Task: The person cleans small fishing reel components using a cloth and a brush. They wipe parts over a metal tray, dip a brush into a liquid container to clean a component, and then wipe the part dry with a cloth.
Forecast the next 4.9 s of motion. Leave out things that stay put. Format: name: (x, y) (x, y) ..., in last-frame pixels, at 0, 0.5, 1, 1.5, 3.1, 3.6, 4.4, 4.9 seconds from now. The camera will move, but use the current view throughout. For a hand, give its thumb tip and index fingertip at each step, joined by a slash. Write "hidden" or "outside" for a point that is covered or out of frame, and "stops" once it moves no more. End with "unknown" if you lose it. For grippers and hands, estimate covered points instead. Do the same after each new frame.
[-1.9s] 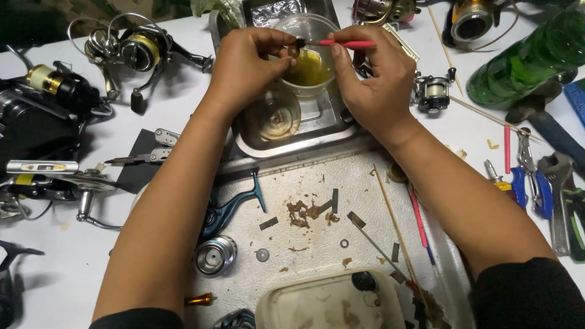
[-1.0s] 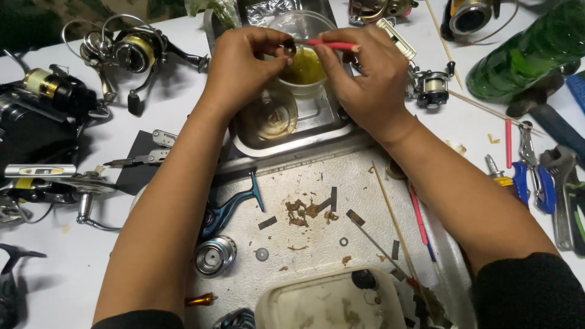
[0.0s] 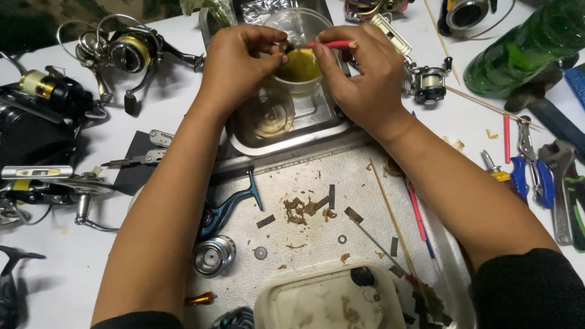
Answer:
small red-handled brush: (324, 45) (332, 40) (333, 49) (326, 56) hidden (306, 77) (323, 24) (319, 30)
left hand: (286, 59)/(286, 38) (287, 58)/(287, 40) (289, 50)/(291, 42) (289, 46)/(287, 45) unknown
right hand: (319, 43)/(323, 41) (328, 39)/(329, 36) (322, 53)/(319, 46) (321, 59)/(320, 50) (336, 82)/(348, 68) (350, 77)/(360, 41) (331, 21)/(337, 21) (333, 35)/(335, 32)

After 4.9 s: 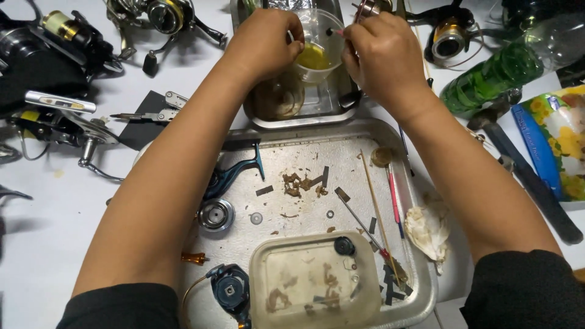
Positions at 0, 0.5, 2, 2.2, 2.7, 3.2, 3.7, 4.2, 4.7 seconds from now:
small red-handled brush: (339, 32) hidden (287, 118) (287, 118) hidden hidden hidden hidden hidden
stained white cloth: (428, 233) (428, 233) (465, 168) (440, 138) (371, 128) (356, 140) (345, 161) (332, 176) (344, 169)
left hand: (300, 44)/(300, 46) (302, 24)/(300, 26) (318, 15)/(311, 15) (337, 40)/(339, 34) (346, 115)/(344, 104) (331, 115)/(338, 79) (323, 137)/(327, 109) (315, 142)/(321, 136) (321, 134)/(325, 130)
right hand: (349, 39)/(351, 37) (312, 97)/(316, 102) (478, 168)/(476, 161) (443, 120)/(447, 116) (375, 97)/(377, 91) (384, 99)/(360, 114) (334, 131)/(336, 109) (318, 141)/(318, 127) (333, 129)/(331, 123)

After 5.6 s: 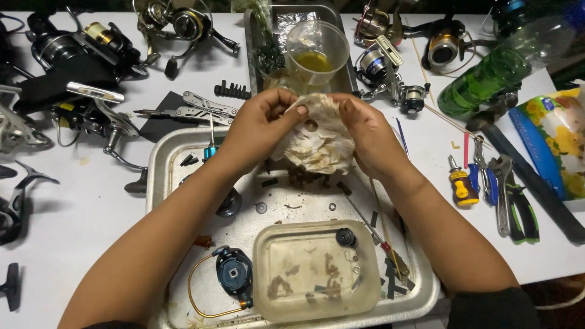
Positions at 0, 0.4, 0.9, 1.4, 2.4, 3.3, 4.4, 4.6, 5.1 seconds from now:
stained white cloth: (317, 137) (302, 125) (309, 130) (297, 117) (301, 130) (305, 146) (309, 146) (313, 142) (301, 152)
small round metal washer: (311, 125) (302, 122) (310, 127) (323, 120) hidden hidden hidden hidden hidden
left hand: (305, 113)/(307, 108) (290, 103)/(293, 100) (297, 110)/(305, 102) (279, 96)/(293, 90) (312, 131)/(303, 101) (313, 137)/(314, 121) (312, 129)/(314, 121) (312, 132)/(316, 117) (308, 132)/(318, 114)
right hand: (332, 105)/(314, 96) (318, 125)/(324, 119) (315, 131)/(320, 121) (326, 120)/(328, 113) (326, 126)/(321, 120) (315, 127)/(316, 120) (320, 122)/(318, 121) (328, 119)/(328, 116) (315, 131)/(310, 132)

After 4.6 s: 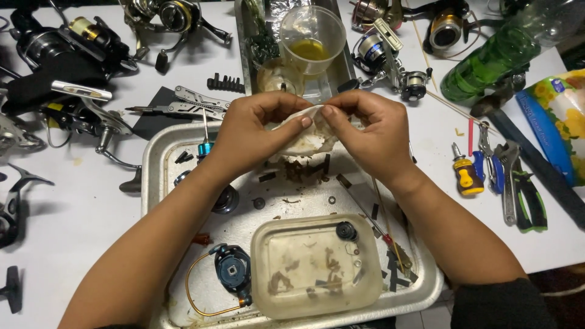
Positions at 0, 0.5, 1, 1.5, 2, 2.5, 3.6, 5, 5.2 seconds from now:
stained white cloth: (309, 133) (296, 145) (298, 147) (306, 140) (306, 135) (305, 135) (311, 133) (308, 138) (308, 141)
left hand: (308, 123)/(312, 107) (304, 123)/(314, 104) (307, 125)/(314, 102) (312, 126)/(310, 110) (299, 122)/(304, 110) (300, 118)/(304, 116) (299, 109)/(304, 112) (301, 122)/(305, 116) (304, 124)/(307, 118)
right hand: (324, 109)/(324, 106) (310, 123)/(304, 124) (309, 124)/(304, 126) (323, 114)/(321, 109) (326, 110)/(324, 104) (321, 115)/(320, 108) (326, 111)/(326, 102) (316, 115)/(318, 98) (314, 115)/(314, 111)

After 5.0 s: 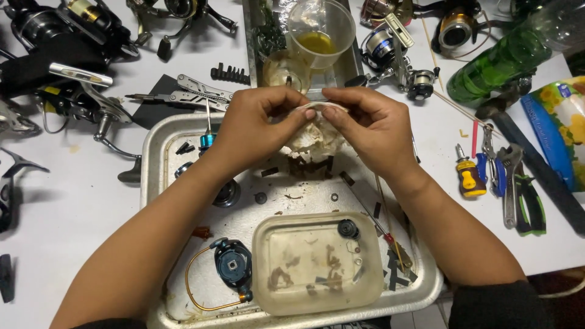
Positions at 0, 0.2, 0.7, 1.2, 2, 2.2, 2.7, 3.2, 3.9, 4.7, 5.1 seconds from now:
left hand: (309, 116)/(312, 110) (311, 119)/(315, 113) (309, 115)/(314, 113) (310, 114)/(314, 113) (313, 116)/(316, 114) (312, 118)/(314, 119) (309, 119)/(312, 116) (308, 122)/(310, 116) (310, 127)/(310, 122) (313, 131)/(314, 126) (309, 127)/(313, 126)
right hand: (324, 110)/(327, 93) (321, 110)/(322, 106) (323, 110)/(323, 109) (316, 119)/(317, 116) (311, 125)/(317, 136) (310, 126)/(316, 136) (315, 120)/(318, 134) (317, 117)/(317, 132) (321, 116)/(321, 117) (322, 116)/(320, 119) (323, 114)/(317, 113)

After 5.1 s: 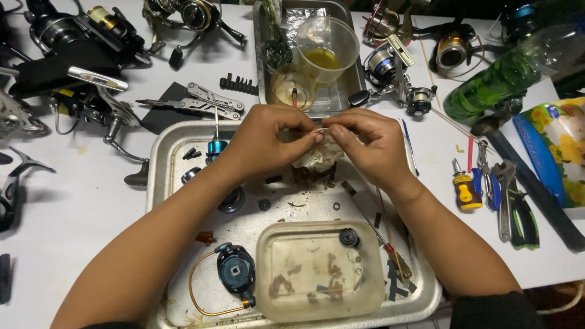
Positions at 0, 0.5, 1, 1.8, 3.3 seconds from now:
stained white cloth: (319, 153) (318, 152) (320, 149) (312, 137) (306, 146)
left hand: (316, 137)/(320, 136) (317, 131)/(320, 128) (317, 133)/(318, 130) (313, 119)/(314, 118) (307, 130)/(311, 137)
right hand: (331, 124)/(325, 124) (326, 127)/(324, 133) (325, 129)/(329, 136) (334, 123)/(333, 120) (326, 127)/(328, 131)

